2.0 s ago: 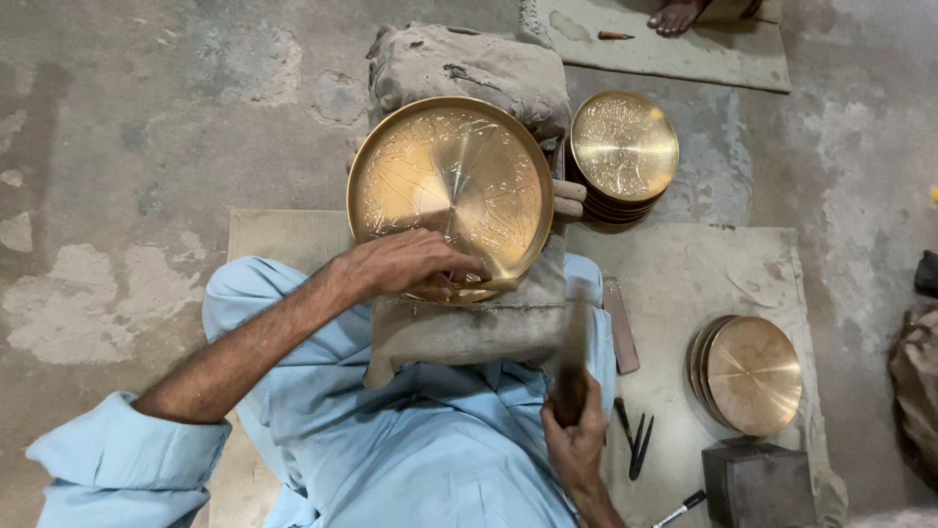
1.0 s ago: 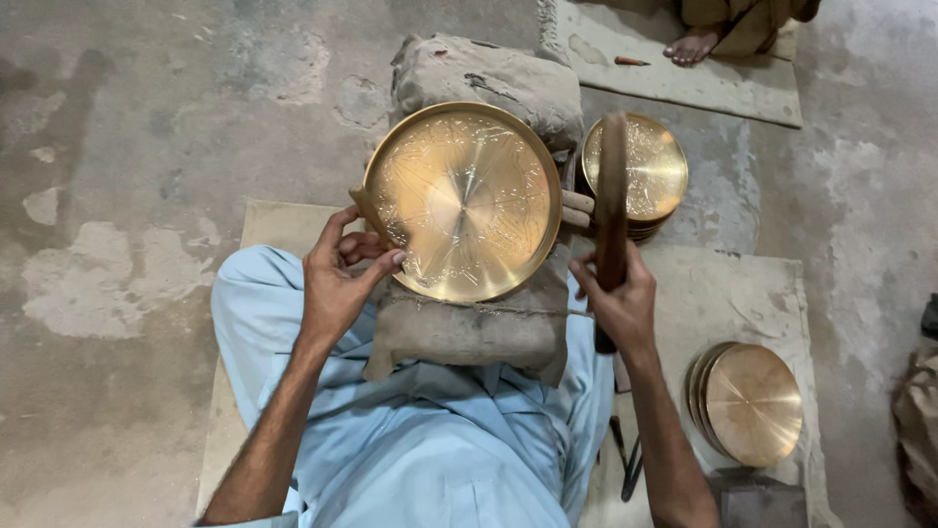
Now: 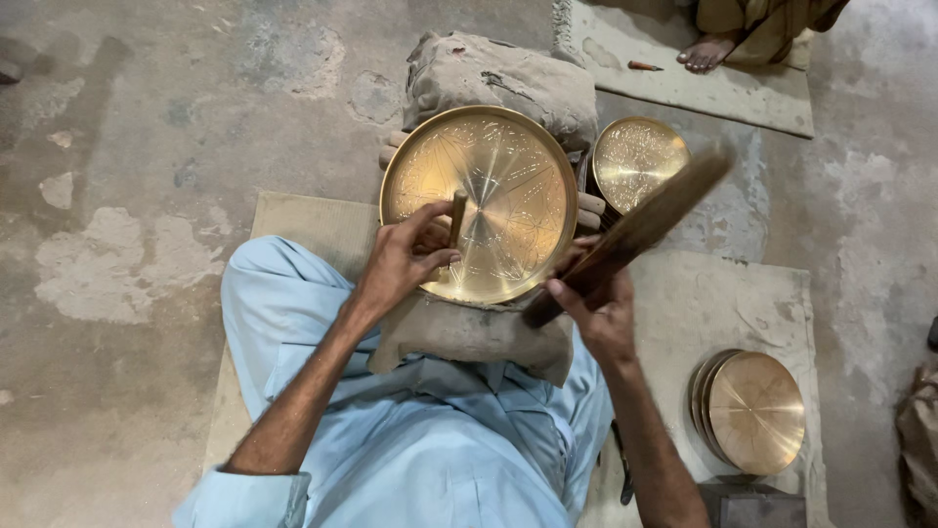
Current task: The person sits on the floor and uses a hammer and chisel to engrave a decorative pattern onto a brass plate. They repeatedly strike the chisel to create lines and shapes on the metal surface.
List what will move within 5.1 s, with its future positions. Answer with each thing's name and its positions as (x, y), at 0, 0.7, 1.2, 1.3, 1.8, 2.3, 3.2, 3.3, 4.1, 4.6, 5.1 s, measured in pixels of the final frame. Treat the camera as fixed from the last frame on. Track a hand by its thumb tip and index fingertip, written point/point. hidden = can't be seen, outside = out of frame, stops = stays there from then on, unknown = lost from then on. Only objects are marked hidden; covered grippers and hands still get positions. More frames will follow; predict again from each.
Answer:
small metal chisel: (456, 226) (474, 233) (472, 232) (471, 231) (458, 229) (445, 229) (430, 233) (430, 234) (435, 235) (468, 236) (472, 238)
long wooden mallet stick: (630, 235) (569, 224) (593, 242) (582, 211) (575, 216) (583, 218) (545, 180) (564, 201) (579, 200) (596, 230) (588, 219)
left hand: (460, 256)/(460, 205) (465, 260)/(480, 214) (466, 258)/(475, 212) (465, 258)/(474, 212) (456, 256)/(457, 208) (447, 257)/(437, 212) (441, 257)/(423, 219) (444, 260)/(420, 220) (449, 265)/(427, 228) (464, 264)/(472, 217) (462, 263)/(478, 217)
right hand: (549, 286)/(568, 254) (590, 278)/(603, 219) (608, 277)/(598, 212) (605, 277)/(598, 206) (601, 257)/(578, 194) (587, 234)/(558, 177) (569, 210)/(538, 149) (575, 206)/(533, 161) (578, 207)/(534, 164) (615, 257)/(588, 195) (611, 275)/(600, 208)

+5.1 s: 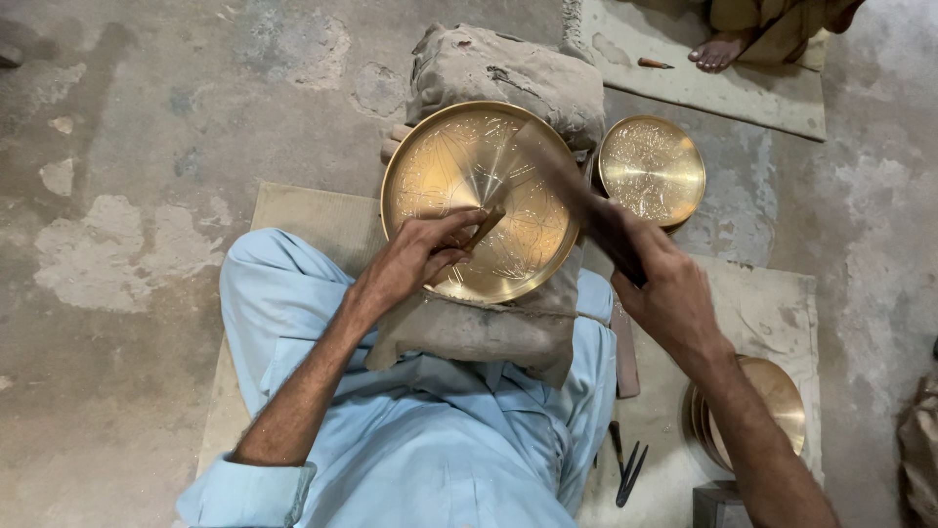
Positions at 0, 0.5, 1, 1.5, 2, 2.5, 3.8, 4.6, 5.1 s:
small metal chisel: (479, 233) (474, 226) (465, 226) (456, 226) (464, 228) (503, 258) (475, 223) (486, 236) (499, 265)
long wooden mallet stick: (596, 217) (602, 235) (594, 202) (580, 190) (585, 212) (609, 288) (579, 251) (596, 237) (571, 320)
left hand: (468, 258)/(486, 212) (467, 255)/(478, 208) (459, 252)/(470, 207) (458, 255)/(450, 207) (466, 253)/(467, 212) (471, 262)/(503, 245) (474, 254)/(477, 203) (471, 261)/(493, 219) (469, 257)/(503, 246)
right hand: (618, 274)/(609, 206) (621, 256)/(603, 197) (611, 244)/(606, 179) (595, 238)/(587, 167) (609, 243)/(581, 173) (582, 338)/(611, 310) (592, 305)/(605, 251) (605, 302)/(604, 237) (584, 365)/(610, 317)

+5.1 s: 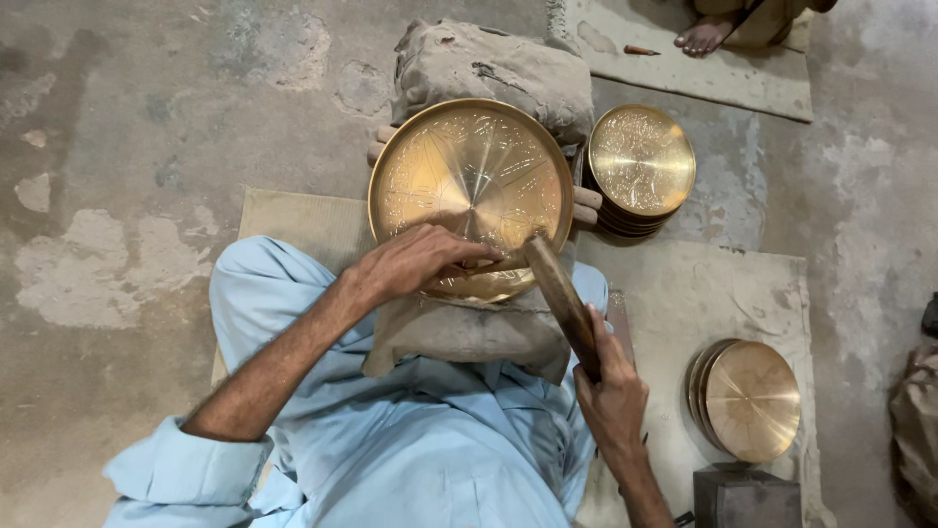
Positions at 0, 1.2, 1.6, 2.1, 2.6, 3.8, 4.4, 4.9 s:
small metal chisel: (495, 265) (408, 245) (407, 240) (438, 232) (440, 230) (422, 241) (416, 250) (407, 264)
long wooden mallet stick: (570, 317) (541, 207) (546, 178) (576, 189) (582, 193) (571, 183) (548, 181) (539, 190)
left hand: (464, 259)/(498, 246) (438, 253)/(399, 232) (439, 256)/(408, 241) (449, 255)/(433, 217) (449, 256)/(434, 211) (443, 262)/(410, 230) (442, 265)/(413, 241) (440, 276)/(402, 254)
right hand: (584, 362)/(609, 313) (554, 230)/(530, 178) (523, 183)/(478, 150) (579, 195)/(532, 154) (582, 208)/(544, 161) (576, 192)/(533, 158) (539, 183)/(481, 160) (514, 207)/(459, 179)

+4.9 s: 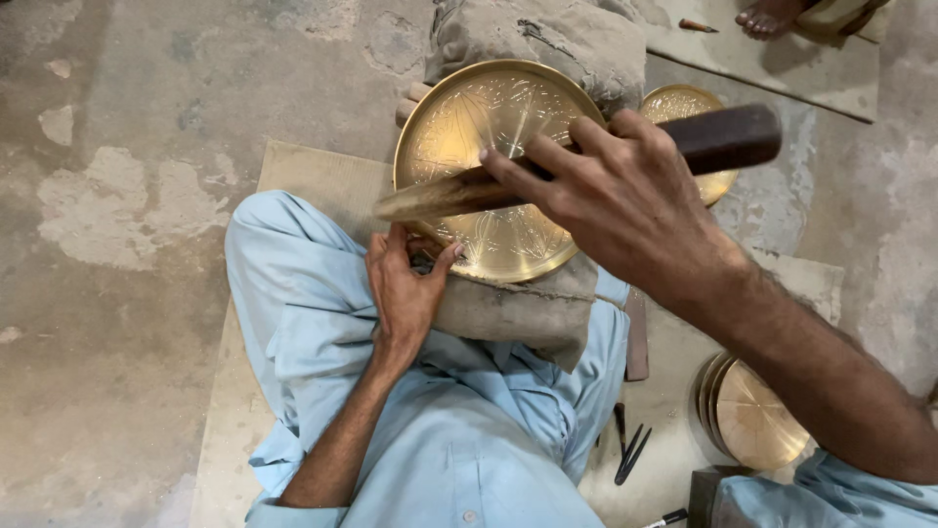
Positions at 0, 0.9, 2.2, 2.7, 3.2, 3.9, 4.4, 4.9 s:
small metal chisel: (427, 235) (428, 251) (447, 214) (448, 219) (442, 218) (443, 223) (384, 193) (454, 193)
long wooden mallet stick: (579, 169) (523, 209) (624, 191) (577, 158) (587, 154) (600, 174) (622, 195) (644, 166)
left hand: (460, 251)/(422, 224) (465, 258)/(424, 235) (463, 238)/(432, 196) (466, 239)/(435, 210) (467, 240)/(432, 210) (463, 237)/(439, 216) (409, 222)/(380, 166) (469, 229)/(442, 163)
right hand: (549, 185)/(494, 149) (548, 220)/(484, 184) (637, 203)/(581, 161) (582, 164)/(536, 115) (569, 168)/(525, 114) (591, 173)/(542, 135) (594, 226)/(628, 187) (598, 209)/(629, 179)

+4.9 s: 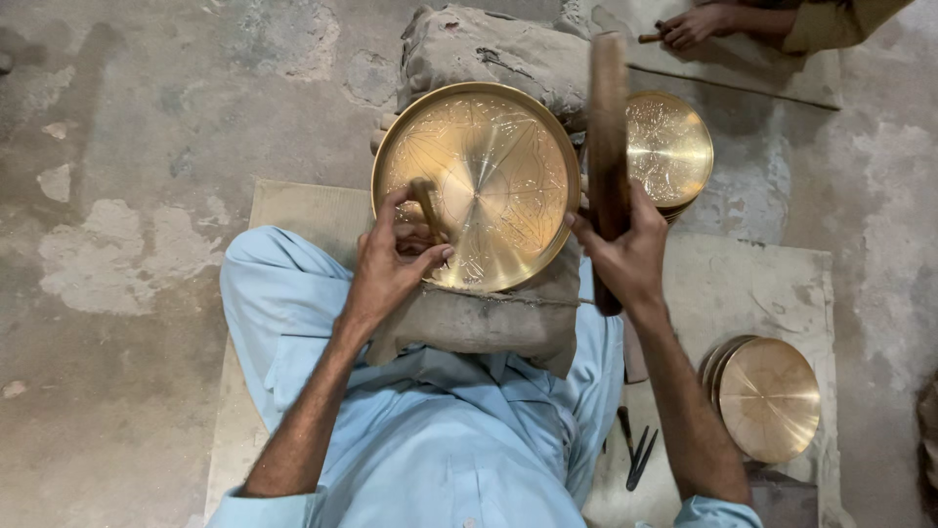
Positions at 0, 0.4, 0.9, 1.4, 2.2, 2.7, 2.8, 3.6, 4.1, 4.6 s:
small metal chisel: (431, 214) (481, 226) (497, 235) (489, 222) (452, 223) (470, 220) (471, 220) (478, 222) (503, 241) (514, 270)
long wooden mallet stick: (608, 173) (608, 208) (593, 241) (599, 223) (598, 194) (613, 213) (601, 192) (600, 213) (623, 253) (633, 309)
left hand: (449, 248)/(418, 187) (473, 256)/(484, 208) (475, 259)/(497, 220) (475, 252)/(488, 206) (467, 250)/(447, 214) (475, 255)/(464, 208) (473, 255)/(467, 206) (477, 254)/(475, 203) (482, 267)/(507, 224) (487, 259)/(521, 255)
right hand: (570, 217)/(596, 186) (550, 277)/(563, 253) (601, 285)/(620, 234) (622, 272)/(612, 206) (599, 206)/(561, 145) (631, 244)/(600, 173) (628, 254)/(605, 180) (630, 255)/(609, 179) (619, 288)/(641, 230) (609, 338)/(647, 292)

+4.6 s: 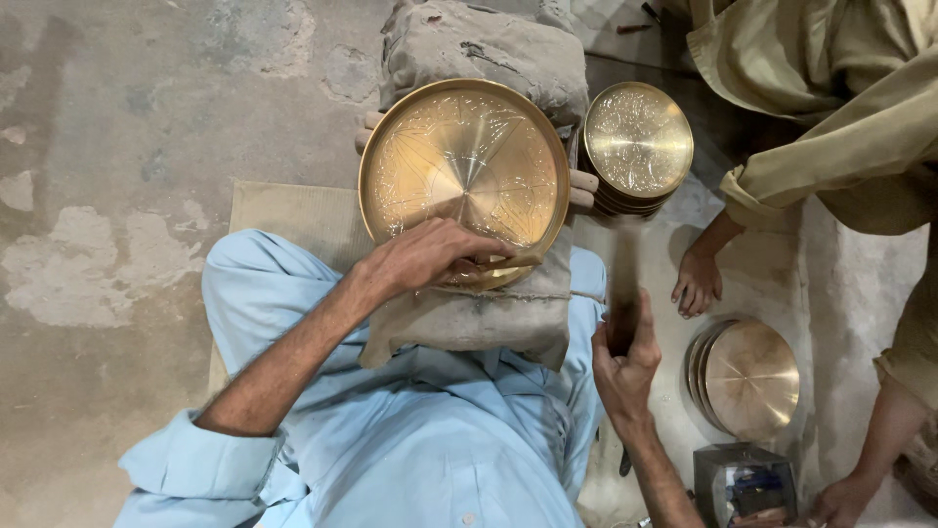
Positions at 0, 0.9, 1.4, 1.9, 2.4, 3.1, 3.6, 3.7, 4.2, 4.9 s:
small metal chisel: (506, 263) (475, 221) (495, 233) (496, 235) (494, 234) (486, 236) (484, 228) (481, 225) (434, 214) (427, 219)
long wooden mallet stick: (624, 296) (591, 269) (585, 261) (587, 271) (582, 271) (606, 246) (591, 244) (613, 215) (550, 139) (584, 175)
left hand: (478, 253)/(512, 247) (463, 250)/(476, 206) (473, 256)/(500, 219) (470, 256)/(499, 219) (463, 252)/(500, 219) (467, 256)/(488, 215) (465, 257)/(484, 212) (462, 251)/(479, 205) (442, 243)/(424, 199) (442, 242)/(414, 204)
right hand: (602, 326)/(638, 279) (600, 331)/(615, 265) (585, 315)/(606, 260) (603, 311)/(618, 252) (607, 317)/(613, 255) (604, 297)/(630, 237) (614, 289)/(616, 225) (609, 284)/(615, 215) (581, 205)/(567, 130) (595, 185)/(545, 152)

